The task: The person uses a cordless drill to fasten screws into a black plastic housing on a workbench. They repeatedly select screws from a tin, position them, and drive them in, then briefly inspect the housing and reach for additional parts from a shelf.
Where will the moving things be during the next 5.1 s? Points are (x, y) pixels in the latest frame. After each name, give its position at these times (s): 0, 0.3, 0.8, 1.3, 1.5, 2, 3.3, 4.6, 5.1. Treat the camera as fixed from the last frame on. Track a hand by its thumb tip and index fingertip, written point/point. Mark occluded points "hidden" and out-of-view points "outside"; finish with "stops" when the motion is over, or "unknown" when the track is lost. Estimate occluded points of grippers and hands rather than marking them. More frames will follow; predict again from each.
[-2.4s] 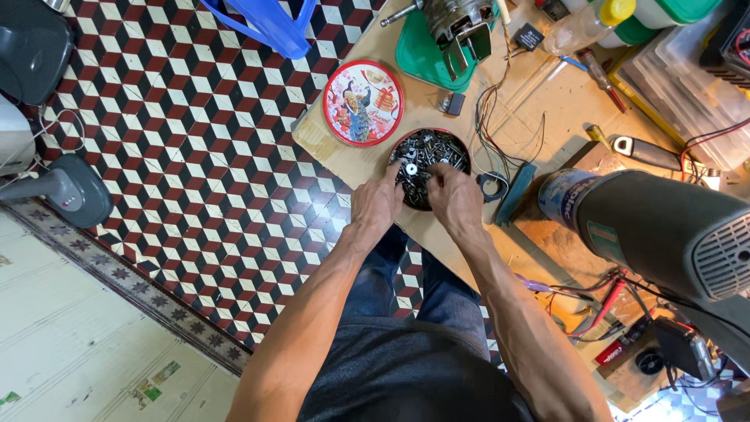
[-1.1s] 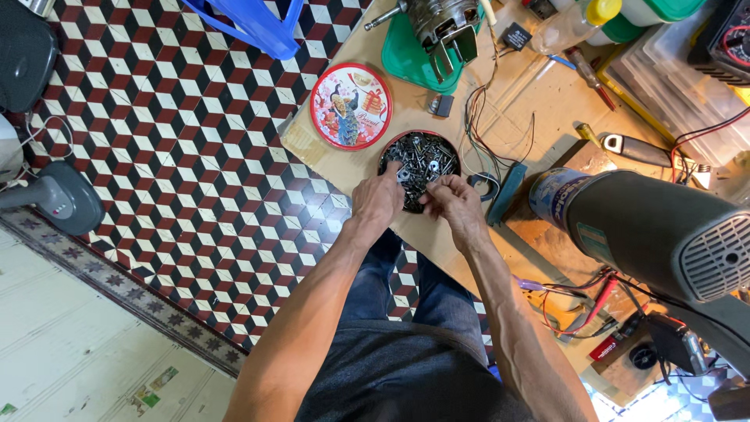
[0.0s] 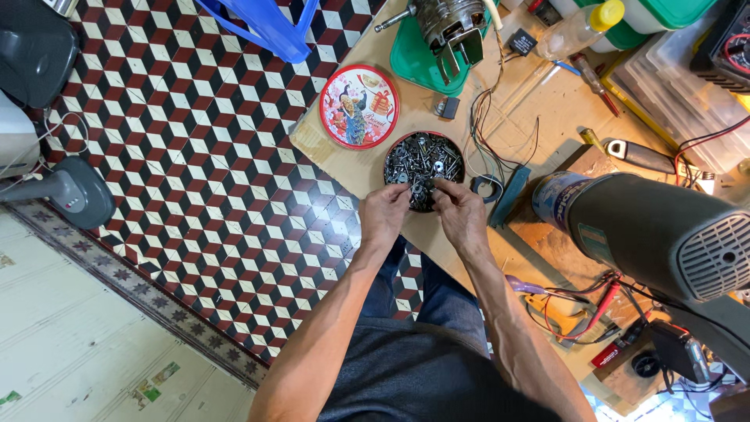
small metal screws: (432, 183) (432, 193) (429, 202) (447, 208) (457, 221) (493, 293) (432, 258) (411, 244) (411, 244)
left hand: (407, 193)/(407, 188) (411, 193)/(414, 189) (414, 190)/(416, 194) (434, 208)/(440, 209) (445, 212)/(454, 210) (479, 298)/(489, 284) (423, 263)/(428, 247) (385, 228)/(387, 218) (381, 212)/(395, 180)
right hand: (437, 193)/(433, 182) (444, 191)/(436, 190) (443, 201)/(439, 202) (459, 211)/(450, 210) (473, 222)/(461, 217) (509, 295)/(493, 289) (439, 269)/(428, 264) (412, 245)/(408, 248) (410, 245)/(406, 248)

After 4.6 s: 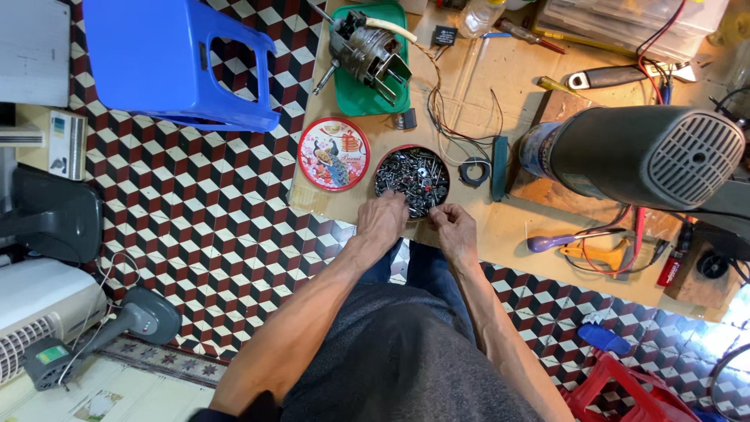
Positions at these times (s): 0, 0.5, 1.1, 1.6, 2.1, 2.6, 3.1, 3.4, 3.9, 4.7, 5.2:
small metal screws: (432, 209) (432, 208) (432, 210) (431, 211) (497, 234) (604, 272) outside outside outside outside outside
left hand: (404, 206)/(401, 196) (394, 194)/(392, 162) (401, 215)/(399, 194) (392, 188)/(390, 163) (414, 197)/(412, 184) (584, 264)/(578, 259) outside outside outside outside outside
right hand: (434, 209)/(432, 213) (431, 210)/(430, 214) (431, 210)/(429, 215) (430, 211)/(428, 215) (432, 214)/(425, 214) (630, 313)/(609, 295) outside outside outside outside outside

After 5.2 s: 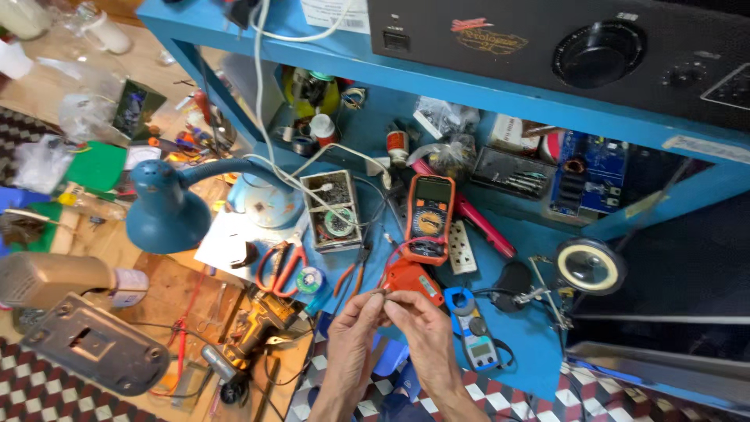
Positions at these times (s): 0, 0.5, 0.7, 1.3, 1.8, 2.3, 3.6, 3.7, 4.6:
small metal screws: (386, 294) (377, 301) (374, 305) (406, 306) (478, 296) (489, 247) (496, 236) stops
left hand: (372, 302)/(378, 295) (368, 307)/(375, 303) (364, 310)/(369, 310) (394, 308)/(401, 305) (514, 177)/(521, 157) (511, 181)/(517, 145) (511, 157)/(520, 151) (518, 155)/(523, 150) (515, 170)/(518, 128)
right hand: (389, 308)/(383, 299) (384, 311)/(379, 303) (381, 314)/(374, 307) (412, 318)/(408, 308) (487, 305)/(485, 301) (493, 254)/(492, 252) (498, 244)/(498, 243) (498, 247)/(497, 246) (504, 244)/(500, 244)

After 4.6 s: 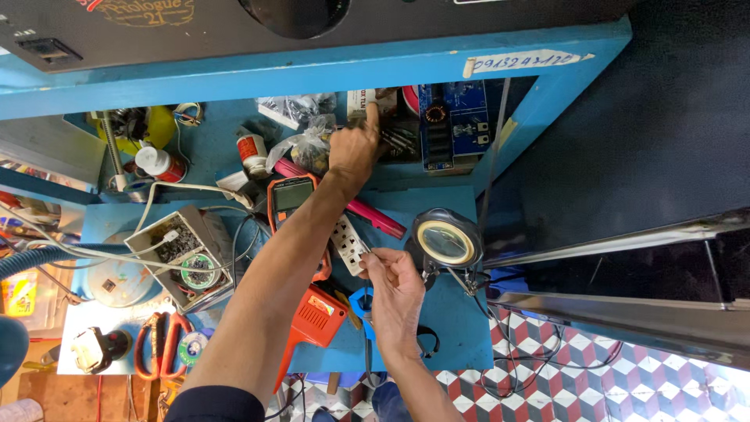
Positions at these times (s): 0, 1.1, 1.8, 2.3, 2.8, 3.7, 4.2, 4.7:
small metal screws: (367, 249) (365, 256) (366, 275) (258, 386) outside outside outside outside
left hand: (387, 146)/(370, 101) (379, 153)/(381, 155) (354, 145)/(356, 143) (142, 408)/(159, 390) outside outside outside outside
right hand: (370, 257)/(369, 256) (372, 260)/(370, 259) (369, 285)/(370, 280) (273, 401)/(276, 384) outside outside outside outside

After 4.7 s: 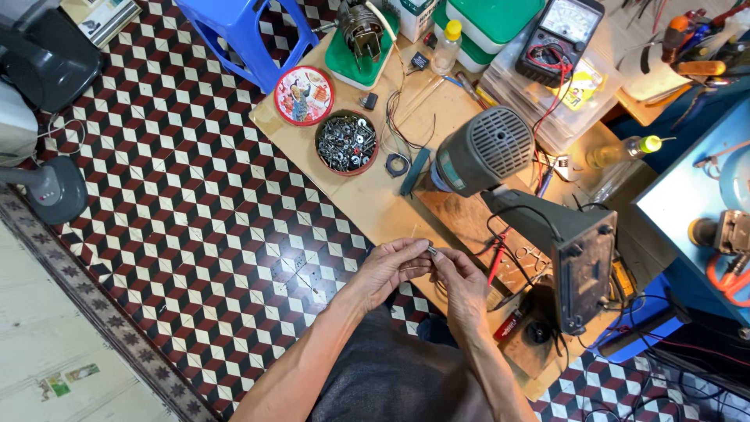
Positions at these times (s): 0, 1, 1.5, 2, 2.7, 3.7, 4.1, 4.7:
small metal screws: (431, 251) (444, 252) (544, 292) (593, 287) (586, 281) (586, 279) (584, 279) hidden
yellow and black cordless drill: (622, 281) (622, 281) (622, 281) (622, 281) (622, 281) (622, 281) (622, 281) (583, 282)
left hand: (416, 245)/(424, 248) (328, 141)/(332, 147) (435, 235)/(440, 245) (572, 302)/(560, 278) (567, 302)/(559, 279) (566, 299)/(556, 283) (568, 304)/(558, 284) (597, 285)/(565, 270)
right hand: (438, 256)/(433, 253) (450, 254)/(445, 256) (563, 299)/(562, 293) (598, 294)/(595, 288) (589, 286)/(591, 283) (591, 287)/(594, 281) (588, 283)/(591, 284) (562, 284)/(567, 299)

